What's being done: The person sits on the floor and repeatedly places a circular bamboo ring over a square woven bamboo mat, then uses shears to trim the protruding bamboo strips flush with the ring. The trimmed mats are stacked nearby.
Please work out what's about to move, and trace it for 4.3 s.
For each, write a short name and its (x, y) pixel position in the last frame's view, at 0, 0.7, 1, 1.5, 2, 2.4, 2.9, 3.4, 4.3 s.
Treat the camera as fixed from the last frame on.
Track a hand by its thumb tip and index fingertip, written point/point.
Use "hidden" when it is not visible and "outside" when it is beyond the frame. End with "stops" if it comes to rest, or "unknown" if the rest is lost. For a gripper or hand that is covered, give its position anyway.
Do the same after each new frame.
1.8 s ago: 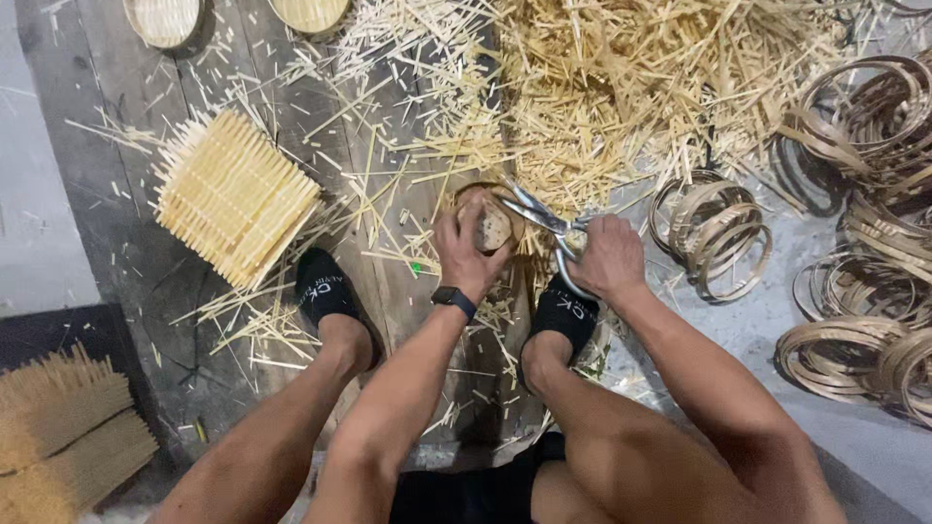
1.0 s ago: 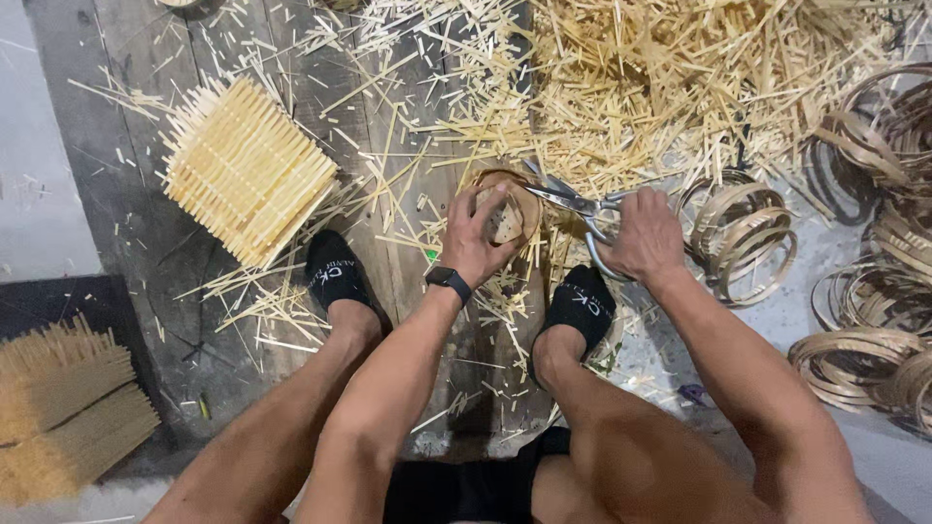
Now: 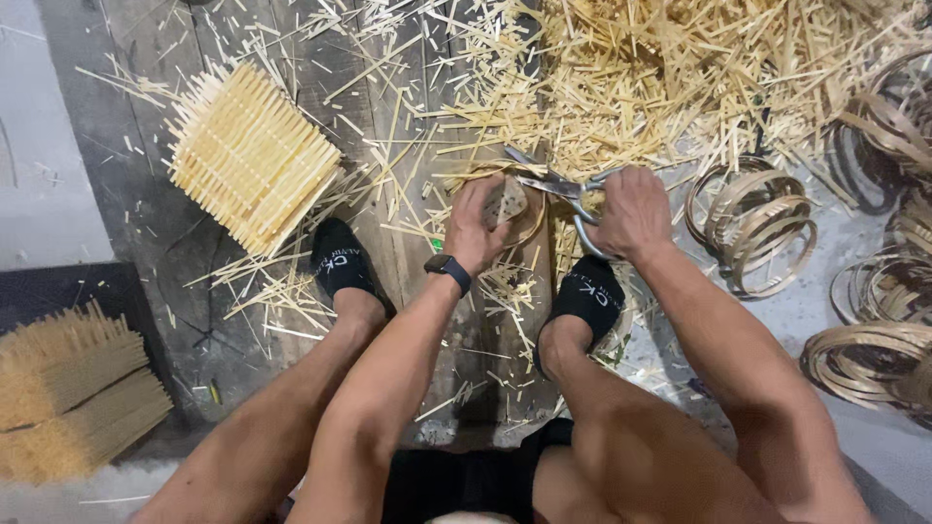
metal shears: (572, 191) (583, 197) (567, 193) (586, 199) (586, 198) (597, 190) (597, 193) (590, 207) (627, 142)
round wooden mold with block handle: (505, 202) (503, 210) (506, 208) (505, 210) (505, 217) (501, 217) (504, 220) (513, 224) (519, 249)
round woven bamboo tray with rim: (501, 202) (499, 205) (503, 206) (501, 209) (503, 213) (501, 214) (503, 217) (511, 220) (520, 242)
left hand: (505, 223)/(499, 178) (501, 235)/(501, 186) (517, 238)/(494, 176) (515, 230)/(494, 178) (503, 247)/(522, 198) (520, 251)/(521, 207) (523, 250)/(513, 195) (507, 256)/(517, 196) (518, 200)/(515, 197)
right hand: (589, 217)/(622, 194) (591, 223)/(627, 213) (592, 222)/(621, 201) (596, 223)/(630, 212) (600, 217)/(629, 198) (608, 213)/(638, 211) (602, 218)/(637, 198) (621, 222)/(634, 215) (548, 231)/(553, 231)

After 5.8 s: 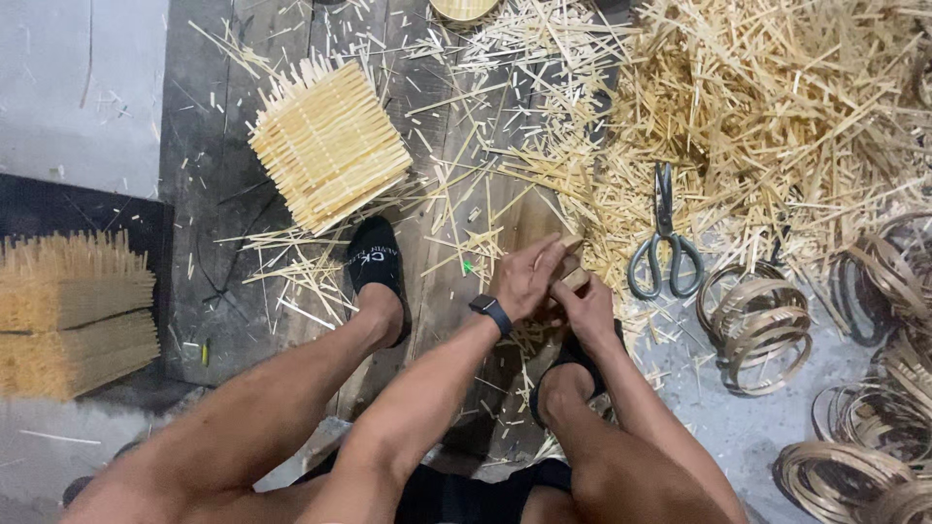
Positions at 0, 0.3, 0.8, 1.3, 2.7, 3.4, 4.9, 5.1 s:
round wooden mold with block handle: (568, 274) (580, 279) (559, 275) (523, 262) hidden hidden hidden hidden
round woven bamboo tray with rim: (550, 265) (498, 258) hidden hidden hidden hidden hidden hidden
woven bamboo mat: (329, 146) (329, 146) (329, 146) (329, 146) (522, 265) (527, 277) stops
bamboo ring: hidden hidden hidden hidden hidden (762, 363) (589, 323) (547, 231)
left hand: (558, 250)/(557, 235) (494, 199)/(488, 215) (514, 233)/(501, 237) (419, 201)/(411, 163) (487, 270)/(468, 247) (444, 250)/(426, 228) (531, 181)/(538, 247) (472, 170)/(509, 188)
right hand: (555, 282)/(560, 279) (591, 283)/(579, 277) (576, 282)/(563, 275) (549, 272)/(545, 272) (551, 275)/(565, 276) (740, 368)/(771, 372) (564, 255)/(579, 237) (643, 202)/(608, 210)

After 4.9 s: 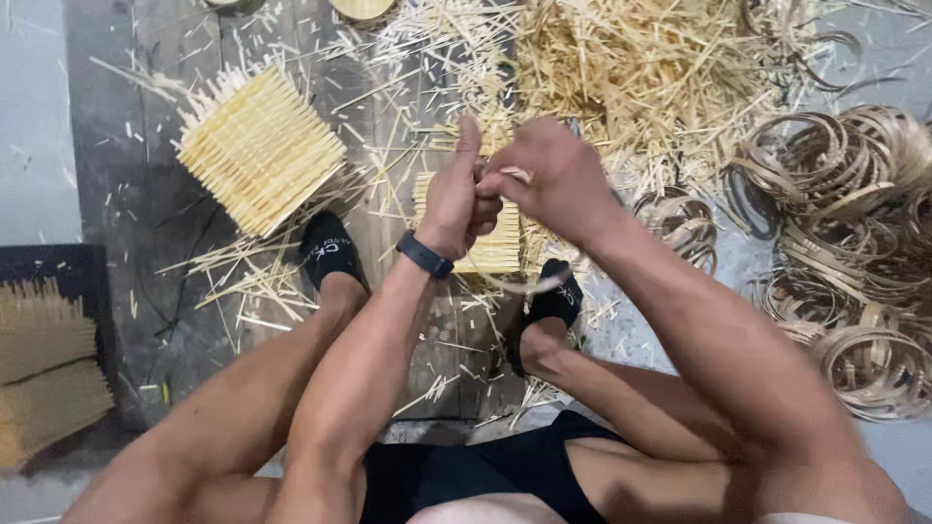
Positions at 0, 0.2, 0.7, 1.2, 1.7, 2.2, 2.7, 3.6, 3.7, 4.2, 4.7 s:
bamboo ring: (527, 233) (473, 164) (481, 218) (475, 218) (466, 232) (466, 231) (469, 232) (472, 231) (474, 233) (470, 235) (442, 196)
left hand: (453, 122)/(472, 182) (400, 125)/(435, 136) (463, 158)/(458, 182) (434, 202)/(431, 197) (427, 221)/(425, 212) (430, 224)/(423, 215) (432, 226)/(426, 219) (470, 188)/(470, 193) (472, 188)/(467, 195) (482, 205)/(470, 188) (500, 246)/(516, 243)
right hand: (492, 172)/(501, 156) (545, 115)/(521, 133) (511, 159)/(534, 193) (511, 209)/(517, 206) (502, 225)/(507, 217) (502, 222)/(509, 215) (505, 224)/(512, 216) (494, 241)/(498, 255) (500, 217)/(507, 232) (543, 192)/(549, 211) (607, 221)/(617, 213)

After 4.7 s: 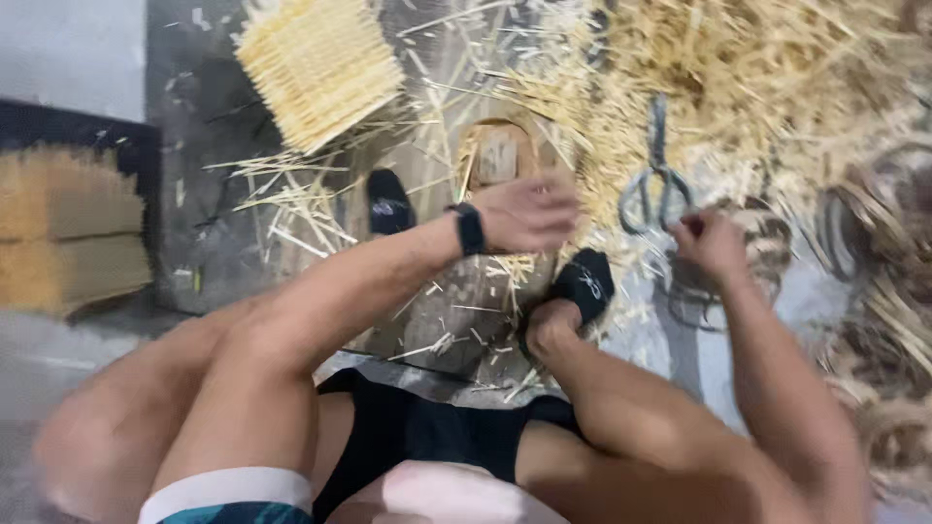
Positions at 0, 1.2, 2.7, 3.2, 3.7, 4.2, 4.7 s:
metal shears: (657, 164) (647, 222) (605, 193) (606, 192) (593, 188) (601, 189) (604, 194)
round wooden mold with block handle: (498, 157) (493, 144) (539, 190) (530, 185) (536, 192) (539, 184) (532, 182)
woven bamboo mat: hidden (493, 134) (540, 179) (531, 177) hidden hidden hidden
bamboo ring: (497, 157) (492, 145) (535, 188) (529, 185) (532, 190) (535, 183) (531, 182)
left hand: (545, 226)/(563, 227) (512, 165)/(508, 121) (519, 218)/(545, 176) (532, 226)/(547, 190) (517, 229)/(545, 208) (523, 217)/(527, 162) (533, 220)/(543, 170)
right hand: (671, 226)/(685, 219) (620, 255)/(642, 266) (616, 222)/(635, 213) (613, 223)/(641, 217) (604, 226)/(634, 211) (605, 223)/(638, 218) (618, 227)/(638, 219)

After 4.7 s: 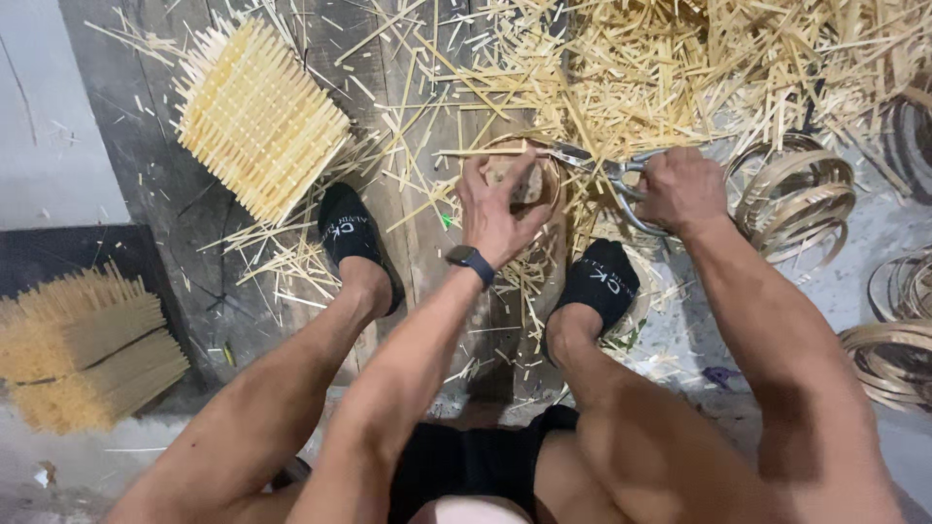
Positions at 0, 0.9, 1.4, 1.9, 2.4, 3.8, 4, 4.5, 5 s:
metal shears: (606, 169) (609, 169) (636, 164) (667, 123) stops
round wooden mold with block handle: (518, 178) (524, 177) (527, 186) (538, 213) (527, 200) (578, 200) (575, 194) (521, 184) (501, 178)
woven bamboo mat: hidden hidden hidden hidden hidden (432, 142) outside outside hidden
bamboo ring: (517, 178) (524, 178) (530, 181) (541, 199) (527, 200) (432, 142) outside outside hidden
left hand: (534, 212)/(530, 156) (537, 220)/(550, 205) (516, 164)/(501, 138) (527, 167)/(524, 157) (500, 223)/(512, 218) (391, 85)/(406, 109) (295, 16)/(368, 33) (491, 159)/(480, 137) (299, 151)/(267, 114)
right hand: (636, 189)/(658, 173) (631, 193)/(659, 169) (645, 189)/(673, 186) (569, 190)/(575, 183) (561, 212)/(562, 219) (601, 188)/(583, 181) (598, 180)/(580, 184) (564, 170)/(554, 169) (545, 179)/(544, 179)

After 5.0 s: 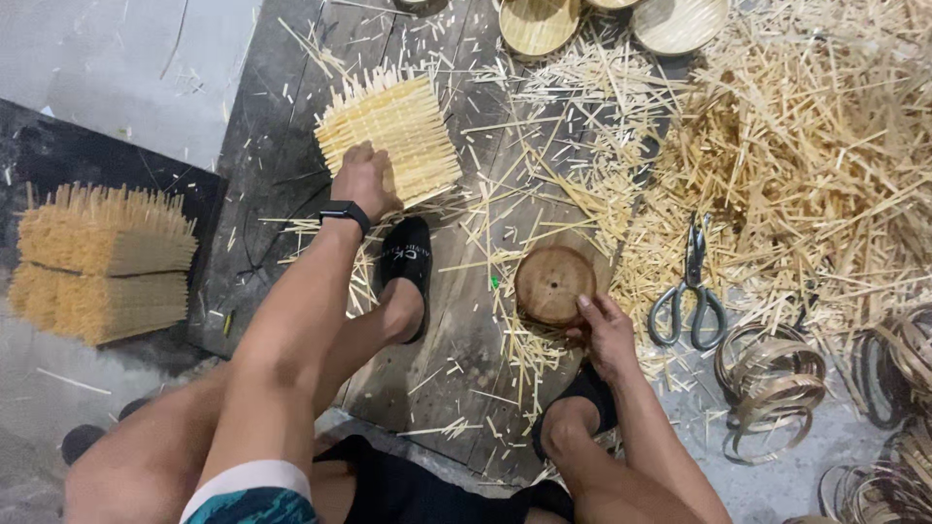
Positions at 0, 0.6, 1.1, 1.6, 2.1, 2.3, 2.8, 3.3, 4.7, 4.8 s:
round wooden mold with block handle: (555, 285) (558, 323) hidden hidden hidden hidden hidden hidden hidden hidden
woven bamboo mat: (390, 143) (580, 237) (562, 293) (558, 305) (565, 307) stops
bamboo ring: hidden hidden hidden hidden (752, 450) (754, 444) (686, 403) (626, 252) (557, 295) (554, 294)
left hand: (396, 196)/(387, 159) (514, 279)/(532, 261) (519, 283)/(509, 265) (497, 295)/(492, 284) (466, 254)/(443, 230) (482, 255)/(463, 230) (680, 255)/(656, 323) (568, 206)/(593, 240) (518, 274)/(517, 263) (518, 274)/(515, 263)
right hand: (581, 300)/(578, 299) (632, 297)/(612, 292) (593, 304)/(596, 319) (579, 316)/(592, 312) (757, 471)/(747, 490) (772, 477)/(772, 483) (684, 356)/(685, 335) (631, 253)/(649, 238) (598, 297)/(607, 291) (598, 297)/(605, 291)

